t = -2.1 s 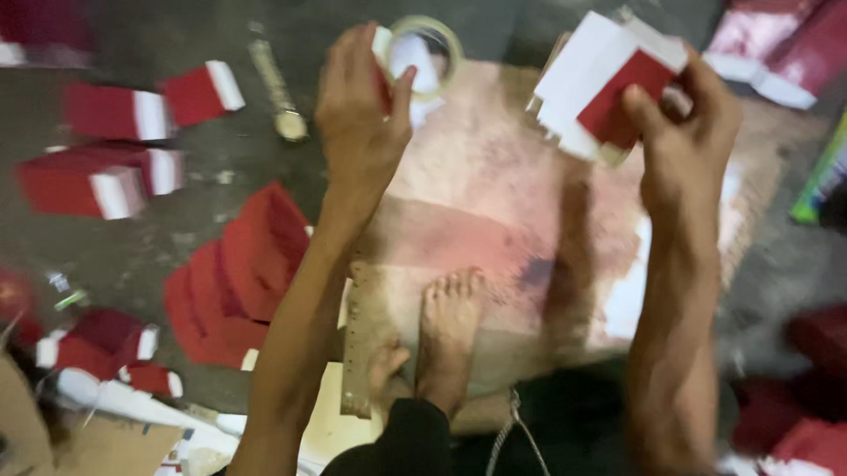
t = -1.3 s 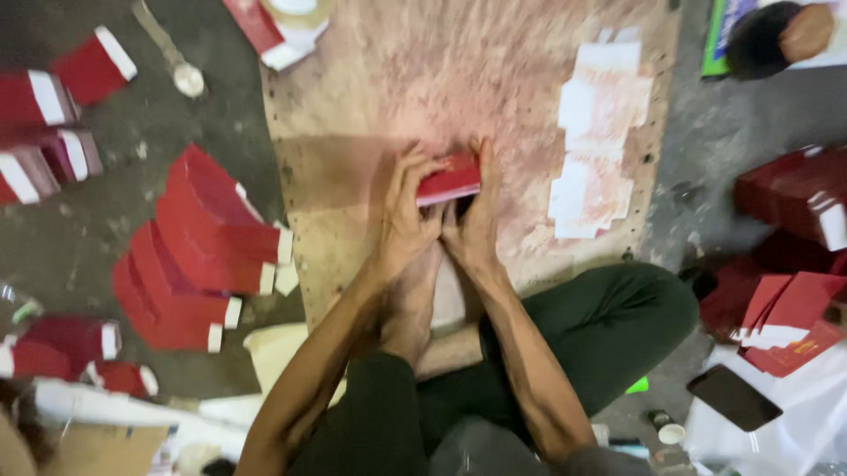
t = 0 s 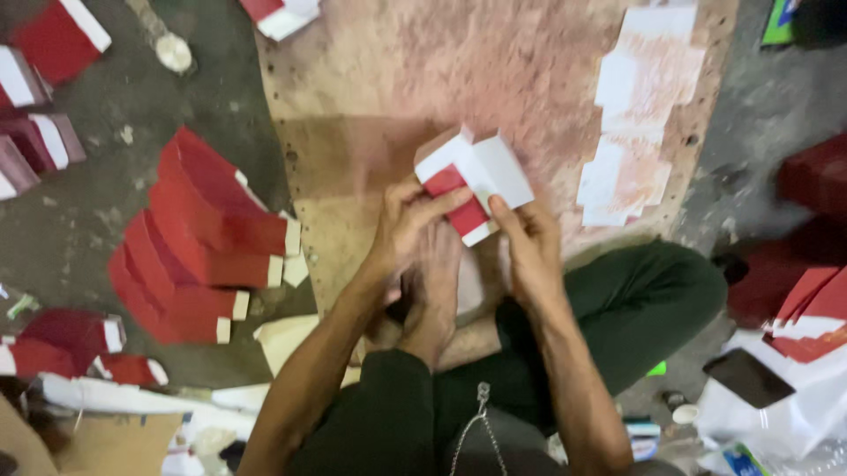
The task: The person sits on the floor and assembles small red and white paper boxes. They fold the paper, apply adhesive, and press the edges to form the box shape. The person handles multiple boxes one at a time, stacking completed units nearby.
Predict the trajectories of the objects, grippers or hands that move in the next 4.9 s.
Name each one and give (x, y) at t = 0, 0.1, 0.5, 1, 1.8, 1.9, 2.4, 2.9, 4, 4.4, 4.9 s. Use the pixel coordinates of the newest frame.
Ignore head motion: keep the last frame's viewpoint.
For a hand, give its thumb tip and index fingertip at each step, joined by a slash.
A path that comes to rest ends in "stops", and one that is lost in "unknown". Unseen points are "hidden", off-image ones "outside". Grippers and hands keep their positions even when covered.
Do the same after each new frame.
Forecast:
thick stack of red and white box blanks: (472, 182) (478, 194) (464, 192) (444, 192) (496, 200) (497, 186) (520, 186) (555, 168) (546, 174) (546, 162) (544, 166)
left hand: (459, 196)/(464, 183) (466, 209)/(468, 194) (459, 210)/(461, 191) (463, 202)/(457, 179) (490, 209)/(464, 194) (481, 207)/(440, 199) (495, 204)/(481, 190) (530, 186)/(523, 161) (495, 227)/(531, 201) (492, 237)/(529, 209) (516, 219)/(549, 186)
right hand: (494, 203)/(491, 187) (500, 202)/(489, 198) (497, 202)/(495, 193) (489, 196)/(500, 186) (515, 205)/(521, 198) (518, 199)/(529, 193) (533, 198)/(558, 191) (544, 190)/(600, 177) (550, 187)/(611, 151) (550, 190)/(604, 156) (565, 194)/(626, 164)

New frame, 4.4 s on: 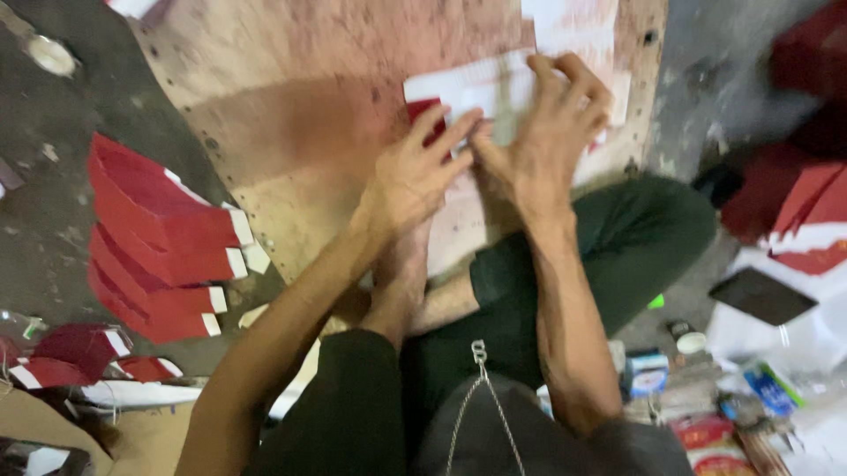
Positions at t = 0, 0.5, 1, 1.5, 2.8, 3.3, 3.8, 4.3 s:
thick stack of red and white box blanks: (476, 103) (474, 109) (478, 103) (491, 127) (484, 112) (484, 112) (458, 95) (467, 95)
round black tool with wooden knob: hidden hidden hidden outside hidden (594, 135) (475, 90) (582, 67)
left hand: (437, 200)/(468, 162) (453, 177)/(480, 132) (450, 177)/(486, 125) (478, 188)/(493, 143) (466, 161)/(467, 115) (463, 170)/(436, 88) (457, 174)/(426, 82) (478, 181)/(468, 127)
right hand: (491, 135)/(540, 82) (511, 136)/(570, 86) (485, 141)/(542, 91) outside outside (553, 138)/(586, 99) (481, 134)/(518, 87) (553, 131)/(578, 100)

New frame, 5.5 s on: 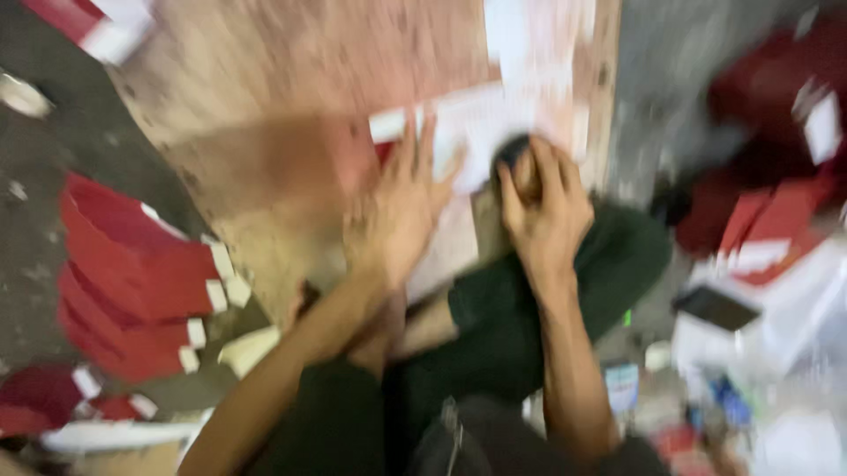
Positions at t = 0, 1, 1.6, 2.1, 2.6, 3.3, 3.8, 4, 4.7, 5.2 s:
thick stack of red and white box blanks: (453, 138) (454, 145) (448, 121) (435, 147) (443, 142) (451, 138) (440, 136) (442, 137) (480, 145) (464, 157)
round black tool with wooden knob: (520, 164) (540, 149) (464, 162) (461, 129) (507, 169) (586, 120) (526, 135) (526, 105) (702, 29) (698, 50)
left hand: (424, 184)/(462, 130) (441, 171)/(475, 132) (420, 185)/(416, 98) (400, 177)/(416, 105) (442, 177)/(460, 115) (441, 191)/(476, 161) (441, 179)/(472, 145) (438, 188)/(463, 131) (436, 167)/(452, 117) (362, 126)/(371, 122)
right hand: (512, 158)/(544, 125) (518, 129)/(543, 91) (455, 175)/(477, 140) (456, 153)/(477, 121) (491, 153)/(507, 120) (559, 147)/(581, 120) (516, 138)/(557, 108) (504, 112)/(546, 76) (761, 18)/(760, 22) (439, 193)/(520, 109)

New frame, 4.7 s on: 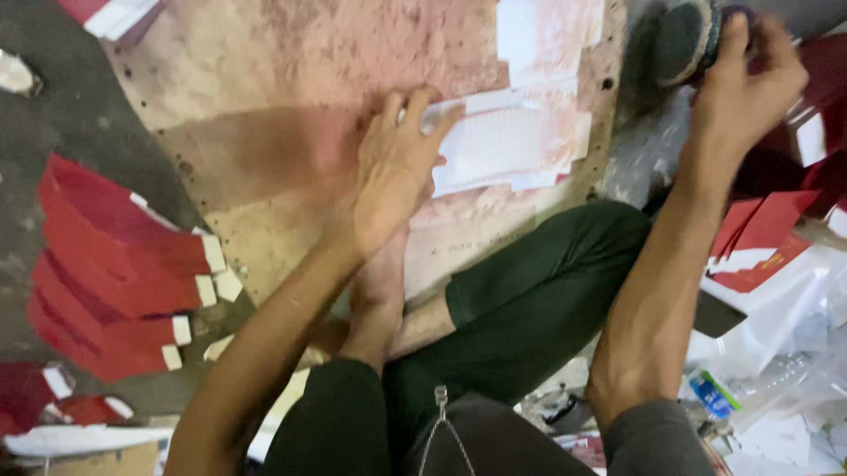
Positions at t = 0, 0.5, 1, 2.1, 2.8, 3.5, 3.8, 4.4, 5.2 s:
thick stack of red and white box blanks: (483, 143) (468, 153) (516, 142) (374, 197) (367, 193) (389, 189) (390, 215) (379, 206) (347, 189)
smaller stack of red and white box blanks: hidden (393, 138) (260, 78) stops
round black tool with wooden knob: (693, 42) (688, 60) stops
left hand: (439, 163)/(457, 115) (366, 121)/(373, 117) (478, 155)/(502, 98) (383, 218)/(374, 198) (355, 229)/(349, 184) (362, 220)/(350, 179) (370, 213)/(358, 173) (363, 236)/(355, 212) (349, 212)/(342, 189)
right hand: (748, 34)/(746, 38) (441, 189)/(524, 108) (499, 187)/(543, 128) (425, 206)/(442, 217) (380, 235)/(421, 178) (433, 197)/(427, 178) (433, 176)/(431, 161) (430, 207)/(425, 207) (407, 213)/(408, 198)

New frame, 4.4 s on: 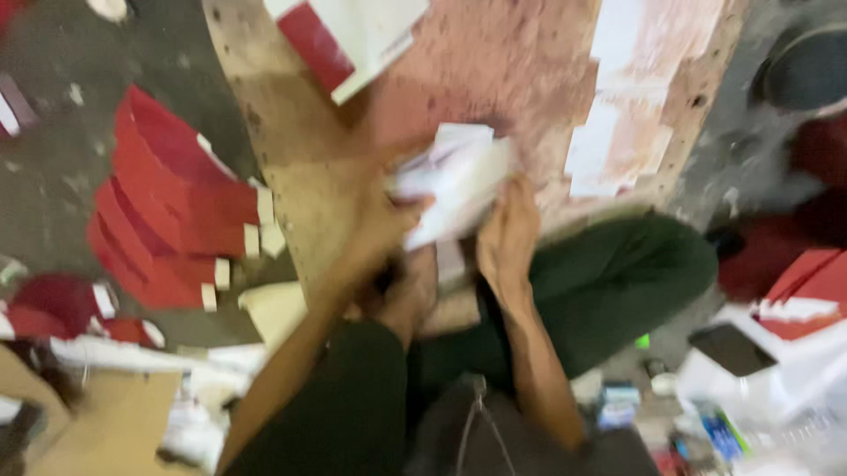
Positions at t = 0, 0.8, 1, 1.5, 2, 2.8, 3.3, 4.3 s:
thick stack of red and white box blanks: (450, 189) (424, 167) (441, 174) (436, 146) (448, 136) (446, 180) (434, 195) (445, 189)
left hand: (430, 218)/(424, 190) (422, 191)/(417, 165) (425, 190)/(417, 154) (425, 196)/(416, 157) (427, 202)/(415, 160) (438, 184)/(429, 149) (410, 181)/(408, 136) (419, 207)/(409, 166)
right hand: (501, 200)/(494, 198) (480, 203)/(481, 187) (495, 196)/(487, 183) (483, 214)/(490, 197) (483, 197)/(488, 168) (500, 188)/(505, 166) (517, 238)/(508, 213) (479, 184)/(479, 167)

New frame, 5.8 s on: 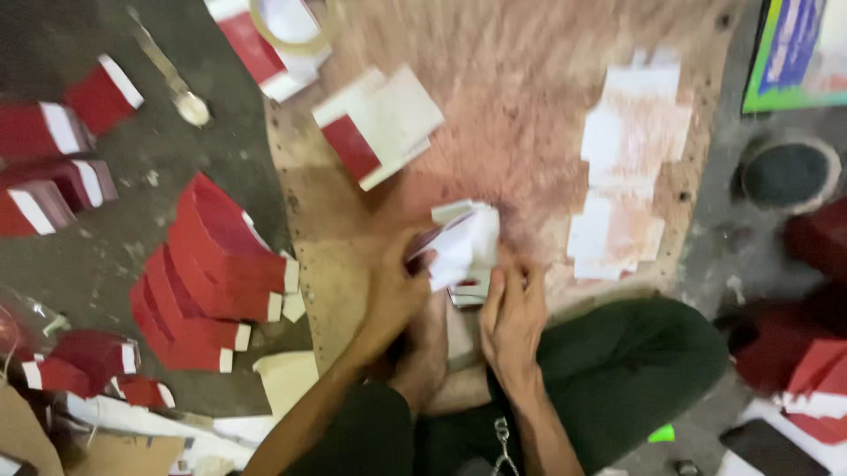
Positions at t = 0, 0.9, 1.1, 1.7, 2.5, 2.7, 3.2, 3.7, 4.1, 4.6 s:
thick stack of red and white box blanks: (457, 246) (458, 229) (454, 214) (450, 251) (443, 214) (451, 242) (450, 248) (451, 244) (446, 210) (436, 200)
left hand: (440, 265)/(438, 236) (442, 268)/(439, 239) (444, 277)/(439, 249) (439, 259)/(431, 231) (442, 258)/(431, 236) (444, 254)/(431, 226) (445, 262)/(429, 231) (445, 256)/(425, 223) (445, 276)/(426, 245) (445, 270)/(425, 243)
right hand: (492, 251)/(495, 226) (488, 269)/(490, 245) (486, 281)/(488, 264) (486, 249)/(487, 229) (491, 247)/(494, 227) (487, 245)/(492, 219) (486, 246)/(491, 220) (489, 248)/(493, 225) (486, 286)/(489, 268) (481, 291)/(483, 274)

